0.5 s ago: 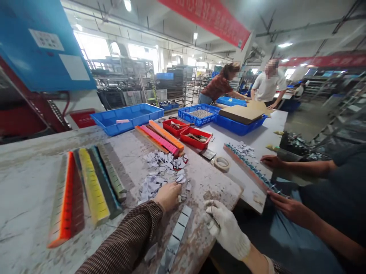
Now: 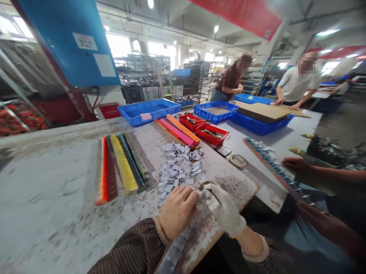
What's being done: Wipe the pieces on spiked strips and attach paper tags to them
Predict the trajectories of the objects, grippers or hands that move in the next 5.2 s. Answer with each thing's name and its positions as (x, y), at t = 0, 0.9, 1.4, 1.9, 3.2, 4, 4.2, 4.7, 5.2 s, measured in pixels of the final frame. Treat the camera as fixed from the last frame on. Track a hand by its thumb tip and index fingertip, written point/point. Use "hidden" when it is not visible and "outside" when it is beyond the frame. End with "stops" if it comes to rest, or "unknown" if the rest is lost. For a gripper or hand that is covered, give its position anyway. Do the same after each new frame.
gray spiked strip: (182, 240) (181, 252) (178, 270) outside (168, 271) outside outside outside outside
left hand: (192, 206)/(195, 207) (187, 259)/(182, 248) (187, 259)/(183, 247) (187, 257)/(181, 245) (199, 208)/(195, 207) (190, 238)/(186, 236) stops
right hand: (206, 193)/(203, 198) (206, 210)/(206, 210) (197, 219)/(199, 220) unknown

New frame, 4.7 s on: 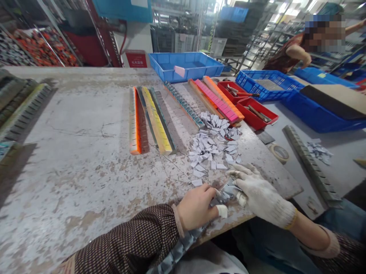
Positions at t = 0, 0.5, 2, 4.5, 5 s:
gray spiked strip: (189, 239) (191, 234) (203, 214) outside outside
left hand: (220, 210)/(214, 203) (218, 209)/(213, 203) (245, 177)/(233, 185) outside unknown
right hand: (237, 188)/(233, 187) (235, 186)/(229, 181) (254, 175)/(249, 173) unknown

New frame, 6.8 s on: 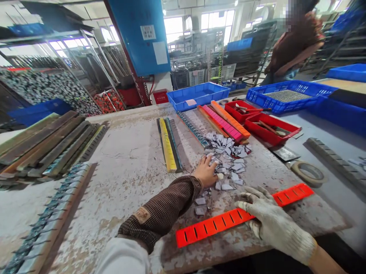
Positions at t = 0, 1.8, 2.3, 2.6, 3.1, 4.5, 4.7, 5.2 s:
orange spiked strip: (246, 214) hidden (214, 229) (221, 226) (220, 220) (223, 220) (222, 218) (225, 217)
white paper tag: hidden (202, 269) (204, 250) (204, 250) hidden (201, 249) (202, 250) (205, 251)
white paper tag: hidden hidden hidden hidden hidden outside (218, 256) (221, 242)
left hand: (219, 178)/(218, 164) outside (189, 265)/(185, 239) (203, 271)/(196, 250) outside/(200, 255) outside (211, 253)/(197, 269) (201, 215)/(204, 209)

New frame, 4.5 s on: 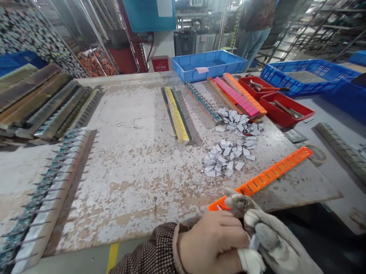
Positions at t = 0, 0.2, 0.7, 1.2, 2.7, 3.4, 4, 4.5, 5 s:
orange spiked strip: (263, 180) (263, 178) (260, 180) (259, 180) (265, 179) (261, 181) (258, 181) (261, 180) (255, 184)
white paper tag: (254, 242) (239, 212) (236, 202) (226, 204) hidden (228, 204) (225, 205) (222, 205) (219, 205)
white paper tag: hidden hidden hidden hidden (243, 219) (238, 199) (233, 200) hidden hidden
white paper tag: hidden hidden hidden hidden hidden hidden (211, 174) (233, 191) (257, 243)
left hand: (257, 257)/(233, 256) (233, 209)/(218, 222) (213, 181)/(216, 177) (212, 175)/(213, 174) (248, 222)/(223, 229) (204, 174)/(203, 169) (205, 174)/(204, 179) (226, 199)/(224, 195) (264, 251)/(236, 252)
right hand: (255, 219)/(248, 217) (248, 215)/(243, 211) (240, 203)/(239, 206) (228, 201)/(223, 198) (256, 220)/(249, 213) (240, 196)/(240, 198) (233, 197)/(230, 199) (240, 189)/(236, 192) (253, 221)/(249, 222)

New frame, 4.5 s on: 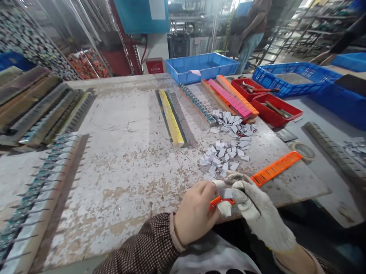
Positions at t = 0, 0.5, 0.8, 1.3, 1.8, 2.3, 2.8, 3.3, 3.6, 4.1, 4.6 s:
orange spiked strip: (254, 181) (249, 185) (252, 181) (251, 186) (247, 183) (240, 188) (239, 190) (240, 186) (242, 186) (238, 192) (239, 191)
white paper tag: hidden hidden hidden (207, 217) (207, 216) (200, 224) hidden hidden hidden (199, 227) (199, 228)
white paper tag: (218, 208) (215, 208) (215, 209) (216, 210) (216, 210) (210, 218) hidden hidden hidden (208, 220) (209, 220)
white paper tag: hidden hidden hidden (224, 204) (225, 204) (218, 211) hidden hidden hidden (217, 212) (217, 213)
white paper tag: (228, 193) (252, 245) (235, 219) (232, 199) hidden hidden hidden hidden hidden (225, 206) (225, 206)
white paper tag: hidden hidden hidden hidden hidden (218, 187) (229, 196) (251, 227) (238, 216) (232, 199) hidden
left hand: (221, 202)/(220, 197) (258, 254)/(231, 257) (237, 220)/(225, 232) (205, 180)/(205, 175) (207, 181)/(206, 180) (211, 192)/(209, 190) (227, 204)/(220, 193) (250, 235)/(229, 242) (239, 218)/(225, 228) (217, 174)/(213, 170) (208, 173)/(212, 169)
right hand: (234, 190)/(231, 194) (248, 223)/(244, 223) (240, 218)/(235, 212) (233, 196)/(234, 197) (235, 197)/(231, 194) (225, 200)/(223, 202) (235, 191)/(231, 198) (253, 217)/(248, 208) (244, 214)/(237, 211) (235, 200)/(234, 199) (234, 197)/(227, 194)

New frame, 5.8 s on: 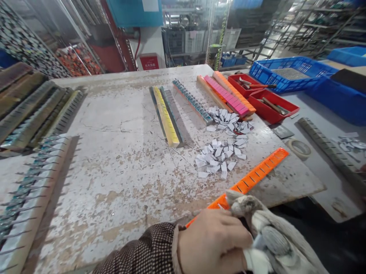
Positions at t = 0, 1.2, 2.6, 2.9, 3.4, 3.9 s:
orange spiked strip: hidden (233, 194) (222, 202) (224, 202) (224, 199) (225, 198)
white paper tag: hidden (193, 232) (180, 243) (178, 241) (173, 234) (173, 238)
white paper tag: hidden (203, 224) (192, 237) (189, 233) (183, 227) (184, 229)
white paper tag: hidden (212, 217) hidden (199, 225) (194, 221) (195, 222)
white paper tag: hidden (220, 209) hidden (208, 217) (203, 215) (205, 216)
white paper tag: hidden (227, 201) hidden (217, 209) stops
white paper tag: hidden hidden hidden hidden (215, 164) (237, 185)
left hand: (256, 248)/(235, 255) (202, 180)/(203, 179) (206, 212)/(210, 208) (210, 180)/(212, 177) (211, 167)/(211, 170) (222, 198)/(220, 192)

